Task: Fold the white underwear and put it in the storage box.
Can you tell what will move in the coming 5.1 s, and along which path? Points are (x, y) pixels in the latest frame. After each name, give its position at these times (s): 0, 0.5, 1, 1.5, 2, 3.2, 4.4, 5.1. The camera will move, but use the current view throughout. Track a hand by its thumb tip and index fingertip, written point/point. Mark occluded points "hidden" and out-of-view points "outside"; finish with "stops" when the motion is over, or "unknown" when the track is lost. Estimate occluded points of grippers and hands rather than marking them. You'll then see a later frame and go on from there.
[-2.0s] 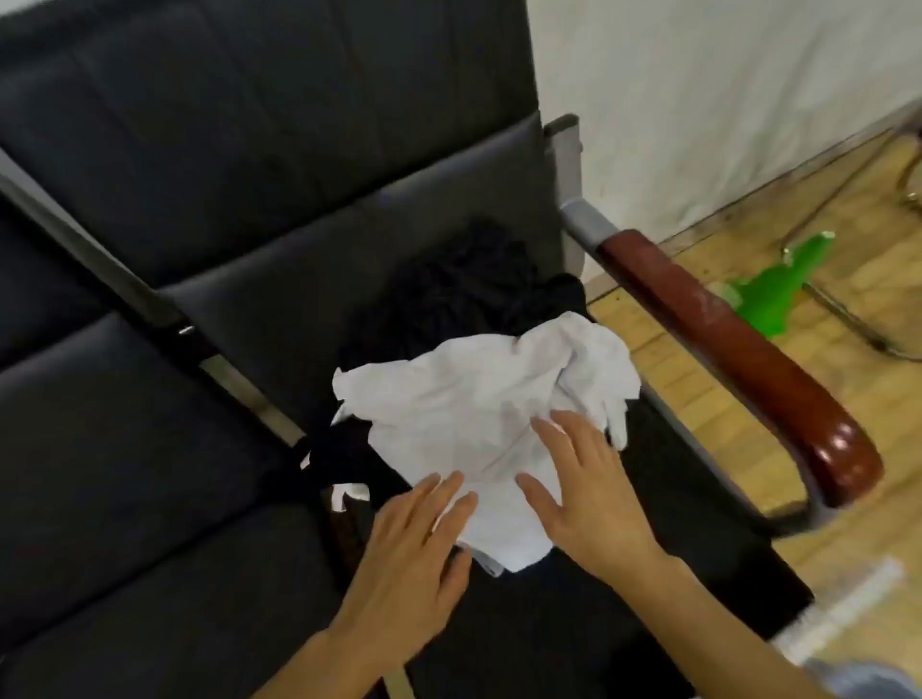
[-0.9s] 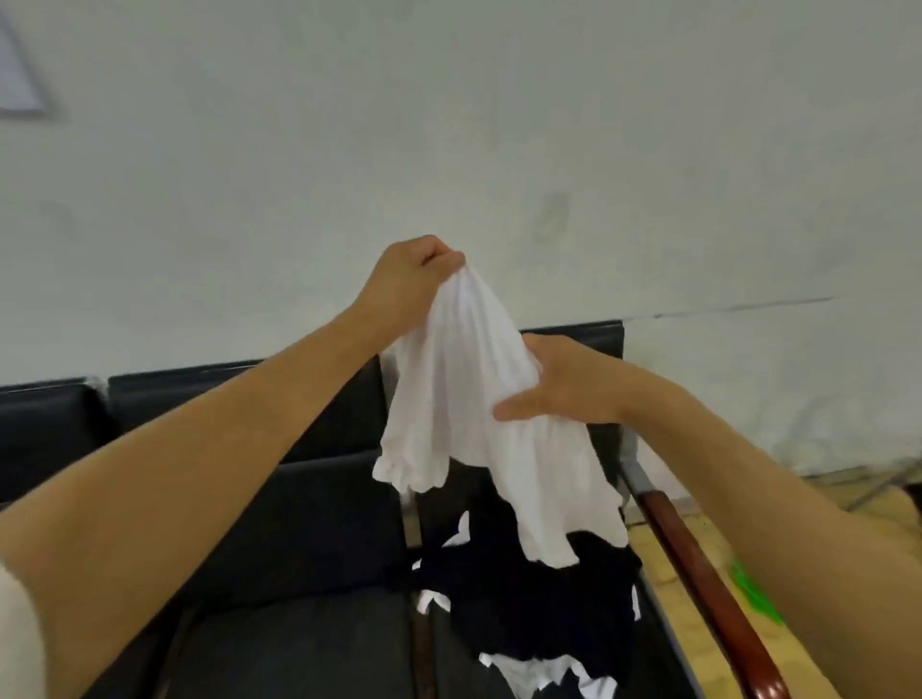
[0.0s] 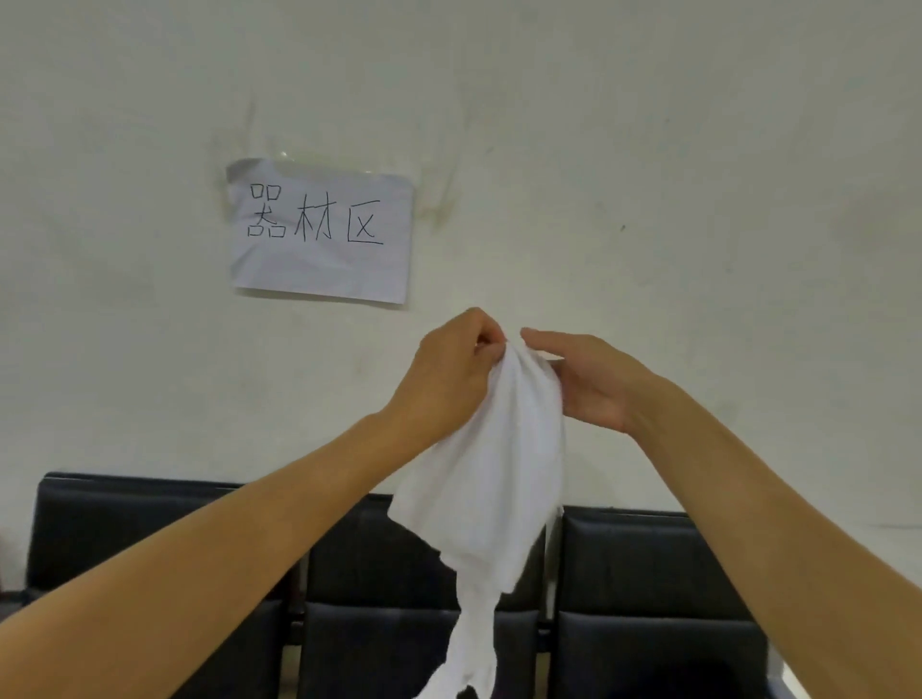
white undershirt: (487, 483) (405, 422) (458, 421) (474, 414) (489, 404) (428, 406) (425, 446) (379, 452)
left hand: (491, 336)/(500, 341) (438, 314)/(412, 289) (357, 288)/(330, 279) (393, 338)/(404, 343) (527, 337)/(537, 353) (349, 337)/(355, 344) (411, 343)/(421, 331) (403, 381)/(424, 371)
right hand: (518, 337)/(504, 356) (506, 336)/(495, 349) (507, 343)/(518, 336) (580, 278)/(575, 283) (493, 259)/(463, 274) (546, 344)/(534, 347) (462, 347)/(453, 332) (422, 335)/(412, 341)

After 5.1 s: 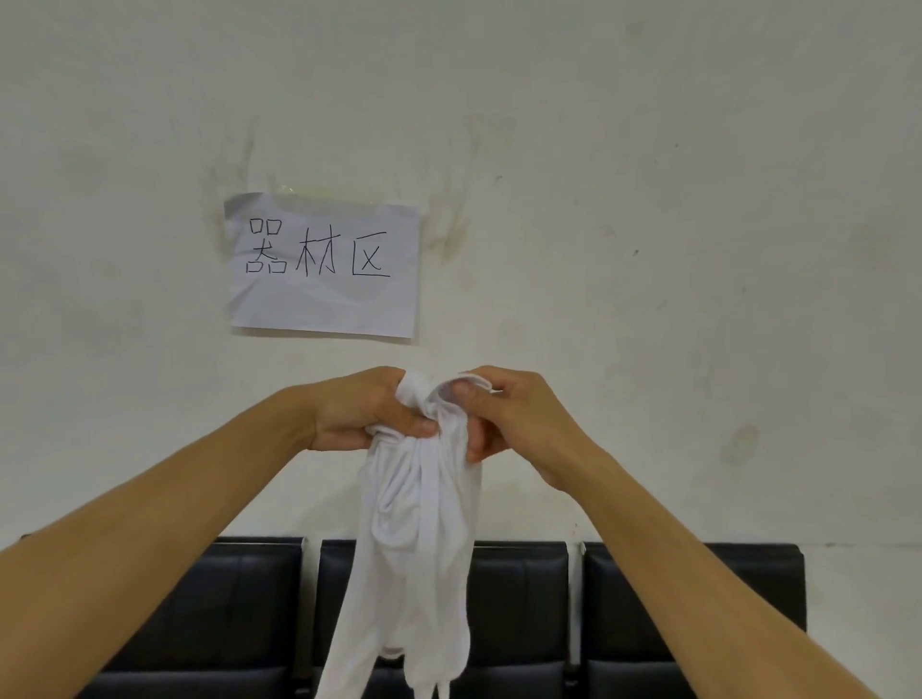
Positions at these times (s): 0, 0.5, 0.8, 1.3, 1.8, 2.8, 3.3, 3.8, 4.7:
white undershirt: (418, 526) (417, 523) (406, 491) (427, 518) (466, 607) outside outside outside outside
left hand: (435, 436)/(457, 424) (270, 412)/(286, 401) (235, 401)/(244, 403) (254, 393)/(267, 364) (276, 436)/(269, 431) outside outside outside outside
right hand: (456, 384)/(443, 390) (586, 352)/(582, 364) (610, 369)/(608, 358) (614, 405)/(618, 383) (683, 487)/(697, 490) outside outside outside outside

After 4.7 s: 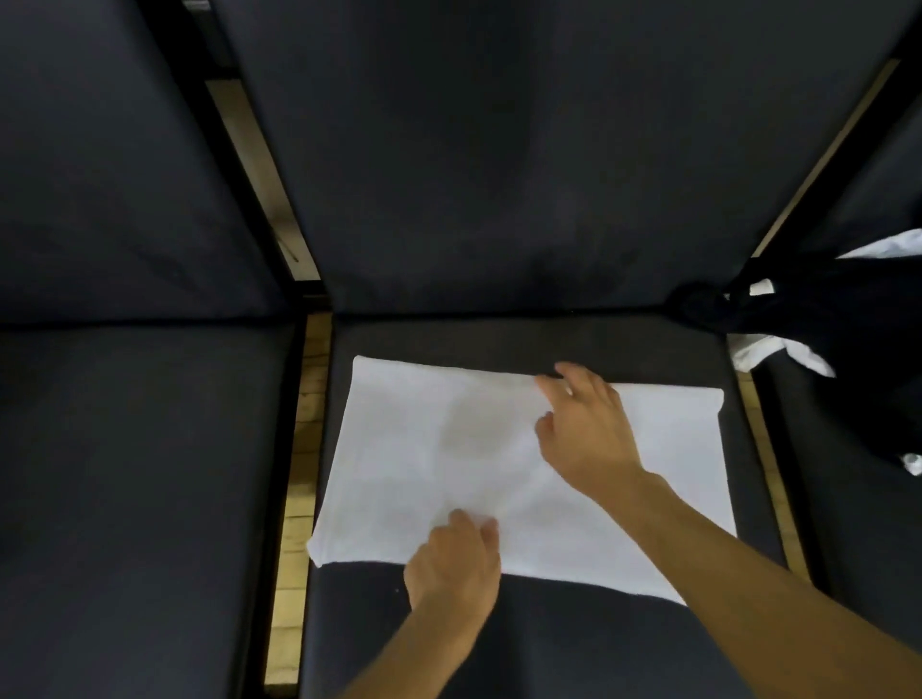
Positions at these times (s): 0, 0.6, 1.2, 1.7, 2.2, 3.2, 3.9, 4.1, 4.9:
white undershirt: (511, 476) (507, 492) (510, 517) (625, 179) (534, 441) (546, 462) (618, 336) (718, 117) (542, 468)
left hand: (499, 515)/(474, 526) (461, 481)/(407, 464) (468, 472)/(455, 450) (485, 90)/(475, 46) (467, 530)/(486, 503) (489, 530)/(489, 504) (520, 234)/(526, 247) outside/(571, 31) (498, 506)/(489, 509)
right hand: (546, 410)/(540, 366) (567, 525)/(608, 521) (590, 503)/(597, 495) (876, 50)/(838, 43) (606, 516)/(599, 503) (626, 533)/(636, 527) (783, 244)/(747, 244) (900, 93)/(886, 12) (609, 493)/(616, 503)

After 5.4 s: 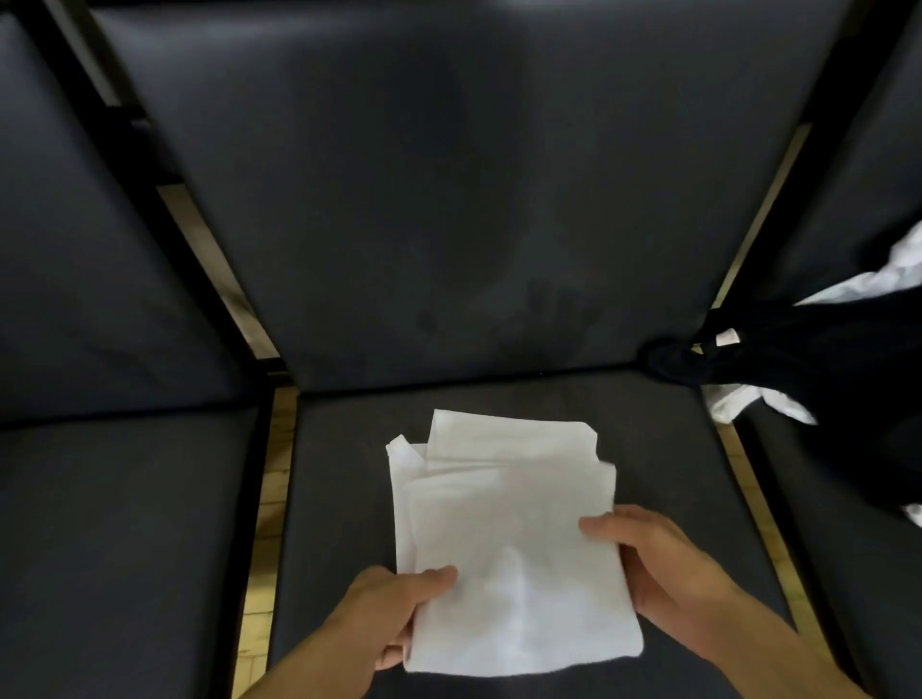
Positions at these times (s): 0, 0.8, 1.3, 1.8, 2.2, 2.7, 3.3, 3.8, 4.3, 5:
white undershirt: (511, 548) (499, 544) (504, 540) (509, 536) (513, 533) (498, 497) (528, 576) (516, 605) (831, 437) hidden
left hand: (464, 578)/(440, 598) (475, 624)/(469, 564) unknown
right hand: (579, 539)/(565, 528) (578, 641)/(577, 605) unknown

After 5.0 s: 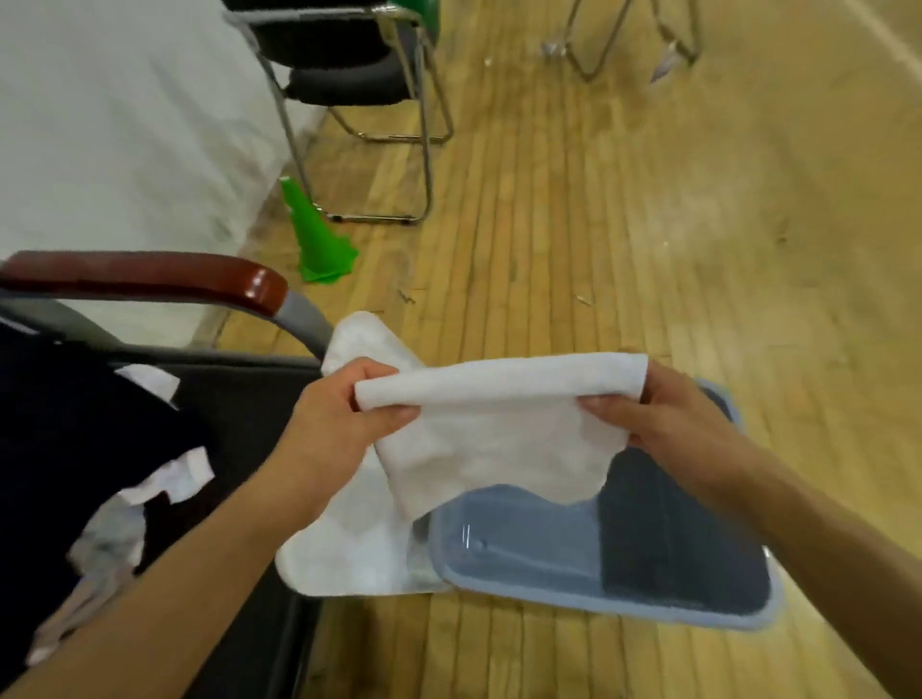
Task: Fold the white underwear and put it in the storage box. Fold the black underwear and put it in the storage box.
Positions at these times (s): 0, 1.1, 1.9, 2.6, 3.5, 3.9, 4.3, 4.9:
white undershirt: (501, 425) (541, 462) (519, 387) hidden hidden hidden hidden hidden
black undershirt: (65, 447) (65, 447) (65, 447) (65, 447) outside hidden hidden hidden
left hand: (414, 411)/(407, 393) (504, 446)/(493, 432) (492, 370)/(462, 333) (17, 556)/outside unknown
right hand: (571, 395)/(564, 372) (572, 446)/(581, 433) (509, 359)/(515, 319) (7, 503)/(6, 452) unknown

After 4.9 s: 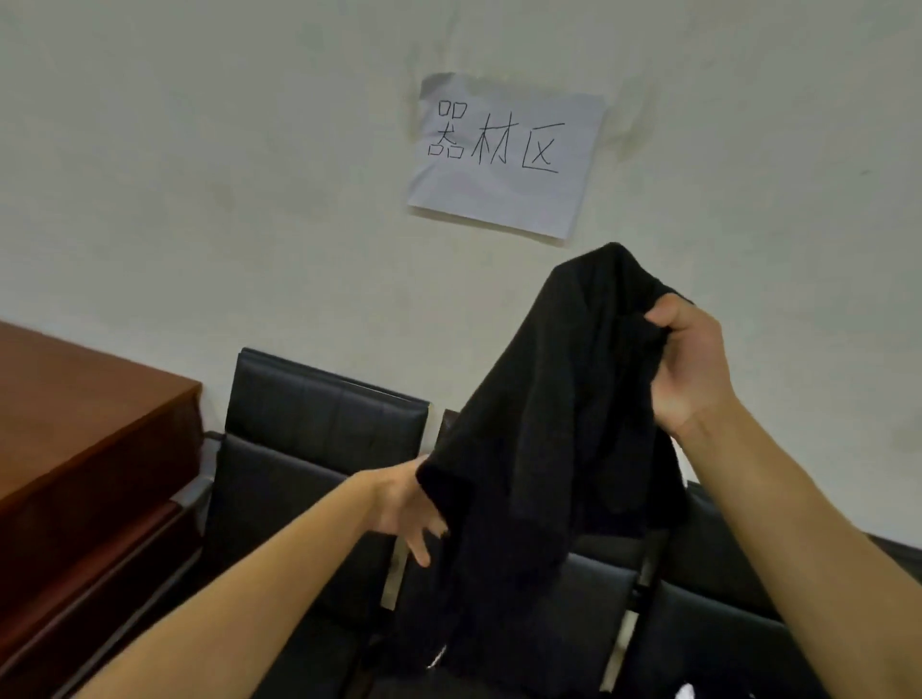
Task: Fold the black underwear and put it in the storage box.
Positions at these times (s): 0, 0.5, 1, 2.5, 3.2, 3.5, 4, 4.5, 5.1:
black undershirt: (555, 447) (583, 383) (577, 377) (551, 422) (544, 419) (543, 408) (540, 444) (553, 459) (586, 584)
left hand: (472, 468)/(489, 486) (485, 387)/(499, 380) (516, 315)/(535, 319) (465, 291)/(475, 291) (431, 260)/(429, 263) (422, 272)/(439, 246) (411, 279)/(427, 279) (398, 298)/(426, 277) (471, 507)/(508, 445)
right hand: (634, 321)/(592, 278) (636, 265)/(646, 265) (632, 276)/(641, 267) (704, 367)/(677, 380) (734, 366)/(722, 364) (759, 384)/(747, 354) (812, 397)/(780, 398) outside/(911, 486) outside

